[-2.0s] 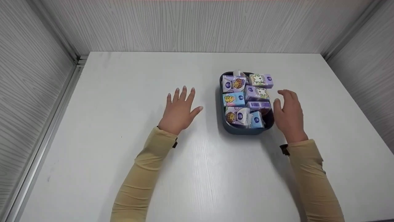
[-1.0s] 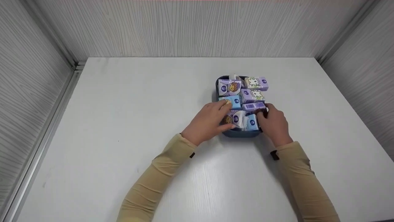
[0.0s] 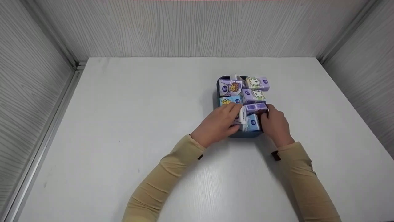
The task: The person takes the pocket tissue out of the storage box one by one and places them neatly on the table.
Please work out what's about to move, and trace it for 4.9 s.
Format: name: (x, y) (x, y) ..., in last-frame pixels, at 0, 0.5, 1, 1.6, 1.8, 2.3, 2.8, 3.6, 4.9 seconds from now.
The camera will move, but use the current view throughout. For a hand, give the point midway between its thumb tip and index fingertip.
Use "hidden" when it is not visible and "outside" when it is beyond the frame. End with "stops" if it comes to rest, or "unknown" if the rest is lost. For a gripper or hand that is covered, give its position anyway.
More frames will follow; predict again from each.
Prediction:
purple tissue pack with lion print: (238, 115) (220, 102) (197, 116) (191, 120) (193, 120) (191, 122) (186, 120) (175, 104) (150, 91)
left hand: (238, 111) (220, 96) (197, 107) (193, 115) (194, 120) (189, 120) (183, 117) (173, 103) (168, 92)

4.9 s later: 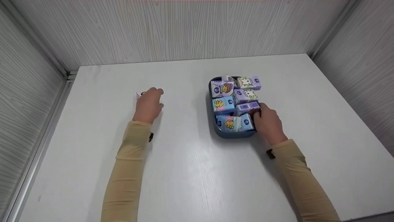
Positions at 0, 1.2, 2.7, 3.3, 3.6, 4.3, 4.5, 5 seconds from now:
blue tissue pack with yellow cartoon: (235, 123) (240, 123) (210, 109) hidden hidden (156, 97) stops
left hand: (160, 96) (234, 119) (207, 106) (180, 103) (177, 104) (160, 100) (160, 102) (165, 99)

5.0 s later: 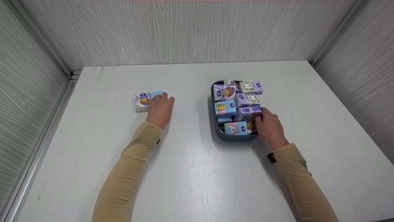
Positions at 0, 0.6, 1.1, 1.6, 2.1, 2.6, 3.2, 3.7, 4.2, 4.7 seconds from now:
blue tissue pack with yellow cartoon: (225, 108) (225, 108) (228, 107) (230, 110) (230, 111) (230, 102) (203, 92) (188, 106) (189, 113) (185, 107)
left hand: (167, 101) (210, 99) (225, 108) (226, 107) (232, 110) (230, 103) (204, 90) (189, 105) (189, 115) (187, 109)

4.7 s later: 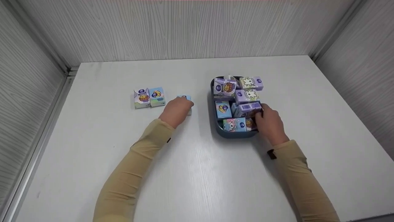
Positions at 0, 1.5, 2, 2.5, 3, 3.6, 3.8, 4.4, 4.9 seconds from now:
blue tissue pack with yellow cartoon: (185, 103) (165, 96) stops
blue and pink tissue pack with white cartoon: (234, 125) (234, 125) (238, 125) (237, 125) (237, 122) (238, 111) (237, 110) (206, 82) (198, 95)
left hand: (186, 105) (207, 101) (234, 122) (236, 121) (235, 115) (234, 108) (233, 105) (202, 80) (195, 95)

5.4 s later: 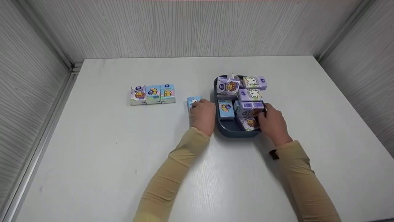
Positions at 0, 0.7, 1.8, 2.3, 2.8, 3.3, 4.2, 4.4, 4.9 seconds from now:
blue and pink tissue pack with white cartoon: (195, 105) (190, 97) (182, 90) stops
purple tissue pack with lion and yellow cartoon: (228, 86) (228, 86) (228, 86) (228, 86) (228, 86) (229, 91) (230, 95) (230, 95) (223, 88)
left hand: (199, 102) (195, 98) (188, 92) (194, 86) (217, 79) (221, 86) (223, 87) (223, 87) (218, 84)

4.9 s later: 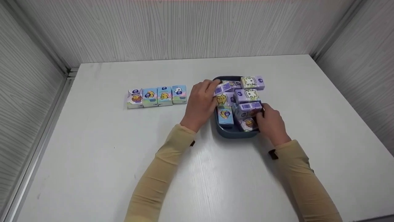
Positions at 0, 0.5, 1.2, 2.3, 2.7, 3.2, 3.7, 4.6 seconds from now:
purple tissue pack with lion and yellow cartoon: (220, 89) (206, 89) (201, 98) (193, 101) (195, 97) (193, 91) (191, 89) (190, 89)
left hand: (215, 85) (205, 85) (200, 95) (201, 105) (201, 102) (198, 92) (196, 91) (197, 89)

